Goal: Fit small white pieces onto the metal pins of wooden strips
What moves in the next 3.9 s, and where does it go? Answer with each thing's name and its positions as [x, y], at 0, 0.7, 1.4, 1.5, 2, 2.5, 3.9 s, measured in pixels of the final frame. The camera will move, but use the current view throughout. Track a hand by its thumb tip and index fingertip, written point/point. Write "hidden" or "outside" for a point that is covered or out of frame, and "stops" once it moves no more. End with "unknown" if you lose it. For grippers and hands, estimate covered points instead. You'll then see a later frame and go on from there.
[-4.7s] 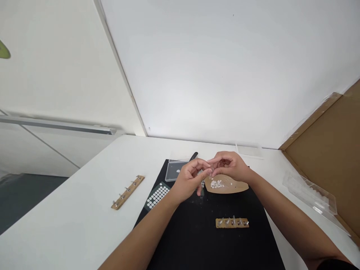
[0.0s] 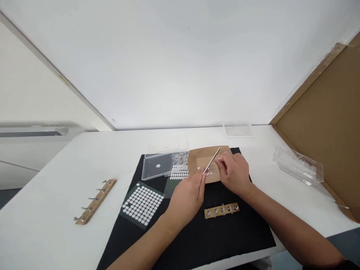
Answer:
black curved nail file: [208, 167] [207, 167] [207, 166] [207, 167] [206, 165] [209, 165] [172, 152]
small translucent nail tip: [215, 160] [213, 161] [212, 160] [209, 168] [207, 170] [211, 180] [217, 171]
left hand: [204, 176]/[206, 177] [204, 176]/[207, 175] [204, 176]/[207, 173] [204, 176]/[208, 173] [204, 173]/[208, 169] [206, 173]/[212, 176] [180, 159]/[182, 156]
right hand: [217, 161]/[219, 168] [216, 161]/[218, 169] [215, 162]/[218, 170] [214, 163]/[216, 171] [211, 167]/[214, 173] [214, 179]/[219, 187] [218, 171]/[225, 178]

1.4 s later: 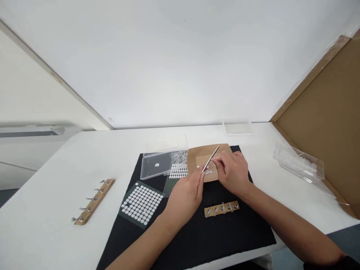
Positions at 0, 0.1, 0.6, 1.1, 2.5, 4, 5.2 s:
black curved nail file: [206, 165] [207, 166] [206, 163] [208, 164] [171, 151] [167, 163] [167, 163]
small translucent nail tip: [211, 159] [209, 167] [207, 169] [211, 179] [216, 170] [213, 181] [241, 205]
left hand: [203, 175]/[207, 172] [204, 175]/[207, 171] [203, 172]/[207, 168] [205, 172]/[212, 175] [179, 158]/[181, 155] [216, 179]/[201, 167] [230, 214]/[229, 204]
right hand: [215, 161]/[217, 168] [214, 162]/[216, 170] [210, 166]/[214, 172] [213, 179]/[219, 186] [218, 169]/[225, 177] [210, 184]/[216, 181] [234, 223]/[247, 202]

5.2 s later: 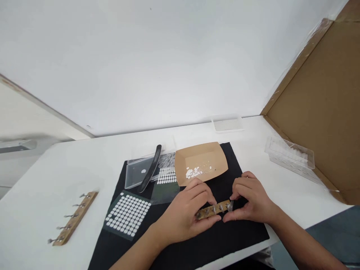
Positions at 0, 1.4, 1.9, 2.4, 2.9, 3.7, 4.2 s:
left hand: [218, 216]/[217, 206] [227, 217]/[231, 207] [226, 216]/[232, 206] [226, 216]/[233, 207] [222, 218]/[226, 202] [217, 216]/[218, 207] [214, 210]/[218, 201]
right hand: [224, 224]/[237, 200] [222, 207]/[234, 201] [222, 206]/[235, 202] [223, 217]/[232, 203] [223, 216]/[230, 203] [226, 197]/[228, 196] [229, 195]/[229, 194]

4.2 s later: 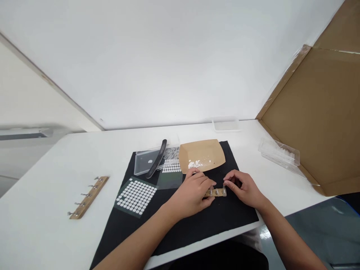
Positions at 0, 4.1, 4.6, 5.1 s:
left hand: [212, 195]/[215, 187] [207, 206]/[208, 207] [198, 192]/[214, 190] [194, 186]/[202, 181]

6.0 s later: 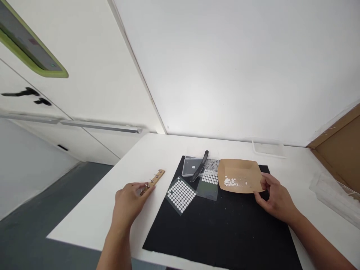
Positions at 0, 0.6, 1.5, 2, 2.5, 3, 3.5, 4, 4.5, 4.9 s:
wooden strip with metal pins: [152, 183] [196, 178] [239, 199] [239, 200] [242, 201] [243, 201] stops
brown paper tray: [241, 176] [246, 168] [249, 164] stops
left hand: [154, 184]/[147, 185] [194, 183]/[192, 177] [242, 206]/[240, 199] stops
right hand: [257, 189]/[258, 183] [257, 184]/[257, 185] [244, 204]/[242, 199] [243, 201]/[243, 203] [246, 202]/[247, 202] [246, 201]/[247, 204] [246, 203]/[246, 201] [253, 204]/[258, 205] [254, 206]/[258, 206] [255, 203]/[256, 204]

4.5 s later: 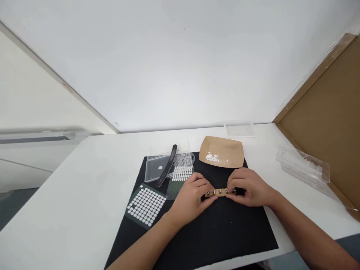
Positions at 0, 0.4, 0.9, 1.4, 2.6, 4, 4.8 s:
right hand: [228, 195]/[232, 194] [229, 191]/[230, 192] [227, 192]/[226, 190] [235, 195]/[233, 187] [231, 198]/[233, 192] [230, 192]/[233, 189] [229, 193]/[223, 176]

